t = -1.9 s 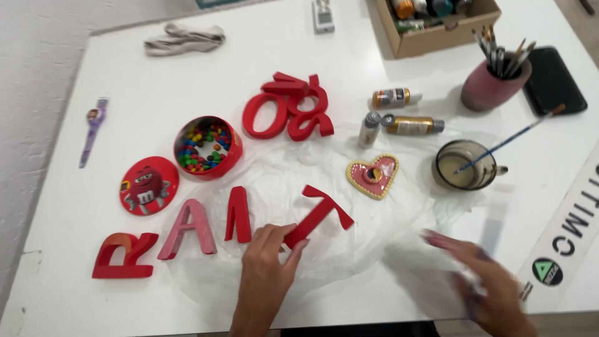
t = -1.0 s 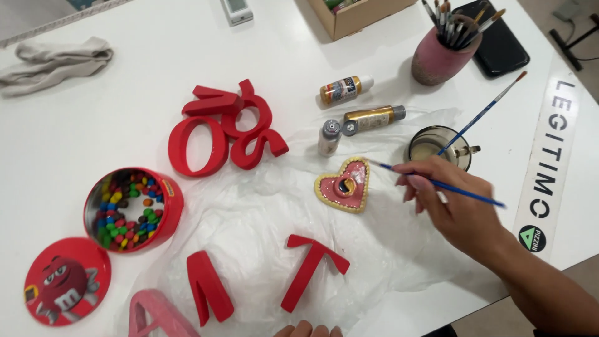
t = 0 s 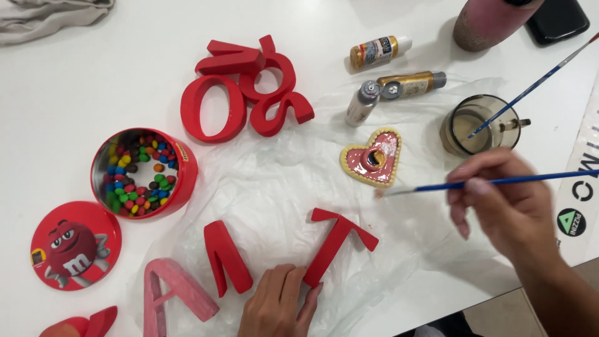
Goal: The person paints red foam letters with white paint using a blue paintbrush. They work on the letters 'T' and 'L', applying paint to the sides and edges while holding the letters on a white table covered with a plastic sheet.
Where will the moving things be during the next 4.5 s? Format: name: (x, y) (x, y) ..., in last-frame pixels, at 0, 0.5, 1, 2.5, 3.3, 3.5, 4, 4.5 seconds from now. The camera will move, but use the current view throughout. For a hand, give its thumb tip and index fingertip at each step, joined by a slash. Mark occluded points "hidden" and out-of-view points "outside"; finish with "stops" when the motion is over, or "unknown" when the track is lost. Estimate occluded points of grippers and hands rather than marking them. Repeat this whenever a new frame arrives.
red foam letter T: (331, 243) (330, 254) (331, 243) (331, 256) (321, 250) (321, 247) (321, 252) (321, 253)
blue flat paintbrush: (491, 182) (455, 206) (411, 243) outside (379, 336) (375, 335) (385, 336) (397, 330)
left hand: (317, 282)/(303, 272) (297, 296)/(303, 282) (313, 284)/(298, 275) (306, 283)/(291, 273) (305, 291)/(289, 290) (306, 290)/(289, 288) (311, 292)/(287, 289) (313, 298)/(286, 291)
right hand: (469, 184)/(458, 181) (451, 211)/(437, 210) (394, 250)/(379, 249) (414, 334)/(407, 319) outside/(365, 326) (371, 336)/(362, 326) (376, 332)/(366, 319) (385, 320)/(372, 310)

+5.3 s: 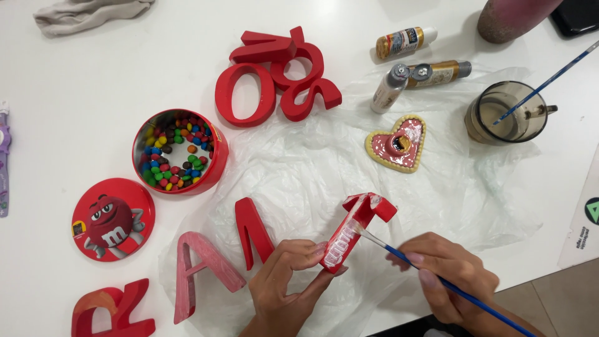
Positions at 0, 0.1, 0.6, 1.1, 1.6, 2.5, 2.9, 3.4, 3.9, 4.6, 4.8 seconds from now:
blue flat paintbrush: (446, 283) (448, 282) (459, 278) (469, 283) (454, 248) (444, 262) (462, 241) (463, 261) (431, 293) (446, 311) (420, 288)
right hand: (428, 271)/(418, 261) (428, 268)/(417, 258) (432, 258)/(422, 250) (431, 273)/(414, 256) (416, 255)/(400, 251) (410, 262)/(392, 258) (422, 246)/(406, 240) (427, 257)/(410, 249) (413, 278)/(408, 267) (409, 291)/(399, 285) (402, 280)/(399, 267)

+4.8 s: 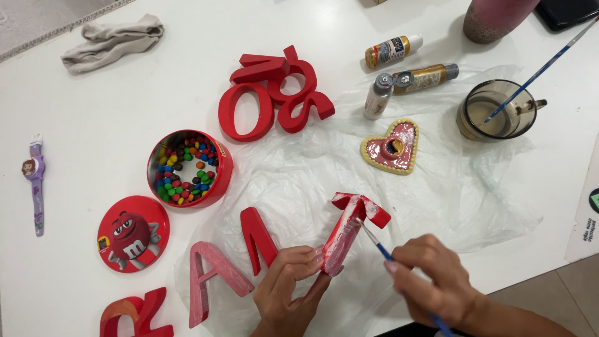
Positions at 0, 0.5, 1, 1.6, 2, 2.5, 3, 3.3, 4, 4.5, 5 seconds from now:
blue flat paintbrush: (412, 286) (395, 301) (395, 290) (406, 297) (409, 287) (402, 325) (442, 283) (431, 273) (455, 255) (462, 251) (466, 139)
left hand: (338, 272)/(317, 265) (334, 265)/(317, 267) (336, 267)/(317, 267) (333, 266)/(311, 267) (330, 266)/(311, 267) (330, 265)/(311, 266) (329, 264)/(312, 263) (328, 264)/(313, 264) (331, 264)/(315, 266) (328, 262)/(310, 263) (325, 259)/(308, 257)
right hand: (395, 279)/(390, 266) (390, 291)/(380, 278) (382, 276)/(376, 268) (392, 276)/(382, 268) (389, 273)/(381, 266) (376, 318)/(374, 309) (396, 281)/(378, 276) (392, 271)/(374, 263) (408, 257)/(389, 250) (427, 251)/(405, 243) (438, 141)/(437, 132)

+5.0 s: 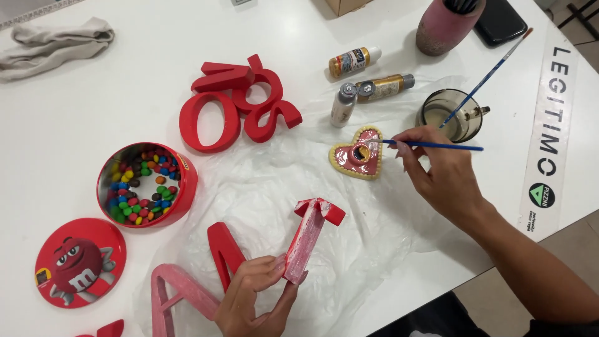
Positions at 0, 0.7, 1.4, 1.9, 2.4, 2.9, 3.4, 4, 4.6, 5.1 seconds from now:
red foam letter T: (307, 237) (306, 238) (309, 242) (309, 241) (303, 241) (318, 243) (311, 235) (303, 234) (308, 230) (312, 226)
blue flat paintbrush: (426, 144) (458, 283) (390, 284) (390, 281) (460, 289) (427, 199) (372, 207) (382, 216) (366, 198) (360, 200)
left hand: (300, 272)/(282, 272) (303, 270)/(281, 270) (306, 273)/(282, 276) (305, 274)/(281, 278) (288, 269)/(275, 261) (318, 249)/(317, 220) (313, 239)/(309, 224) (301, 239)/(300, 229) (305, 238)/(301, 224) (307, 237)/(304, 224)
right hand: (401, 146)/(399, 138) (424, 262)/(410, 258) (363, 257)/(357, 251) (360, 252)/(354, 247) (421, 268)/(406, 263) (400, 209)/(385, 214) (350, 221)/(344, 219) (348, 225)/(342, 223) (340, 212)/(334, 210) (339, 210)/(334, 208)

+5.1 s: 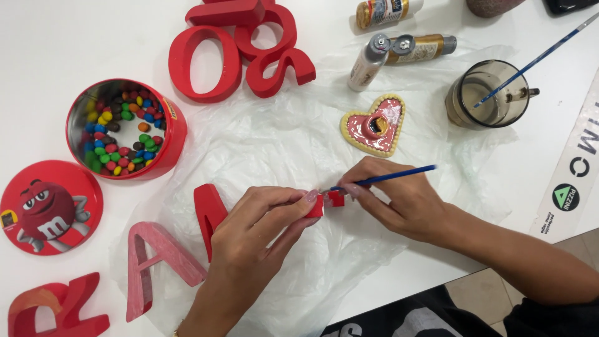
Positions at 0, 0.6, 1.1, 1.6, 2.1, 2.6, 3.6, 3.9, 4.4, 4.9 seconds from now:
blue flat paintbrush: (378, 179) (376, 194) (385, 192) (403, 184) (416, 177) (410, 177) (414, 199) (386, 148) (373, 141) (364, 143)
left hand: (312, 214)/(312, 200) (305, 215)/(309, 197) (295, 215)/(300, 194) (314, 210)/(319, 196) (318, 213)/(315, 200) stops
right hand: (352, 187)/(345, 185) (362, 202)/(358, 202) (370, 198)/(370, 200) (384, 191)/(375, 191) (376, 186)/(369, 186) (375, 184)/(371, 185) (380, 202)/(374, 201) (365, 172)/(370, 177) (358, 156)/(360, 163) (347, 166)/(351, 169)

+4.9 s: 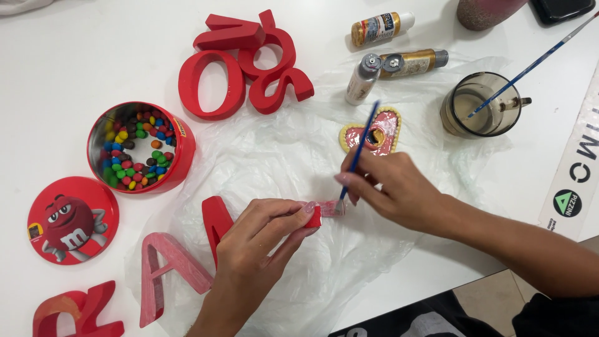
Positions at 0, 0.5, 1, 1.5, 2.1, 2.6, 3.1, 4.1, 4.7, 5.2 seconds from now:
blue flat paintbrush: (358, 155) (369, 156) (361, 177) (385, 166) (390, 204) (386, 206) (375, 198) (372, 221) (374, 194) (408, 197)
right hand: (342, 177)/(347, 180) (345, 176)/(345, 178) (343, 190)/(340, 190) (359, 180)/(353, 178) (363, 207)/(369, 208) (361, 209)/(362, 209) (357, 201)/(360, 202) (351, 215)/(360, 219) (352, 201)/(352, 200) (366, 200)/(365, 201)

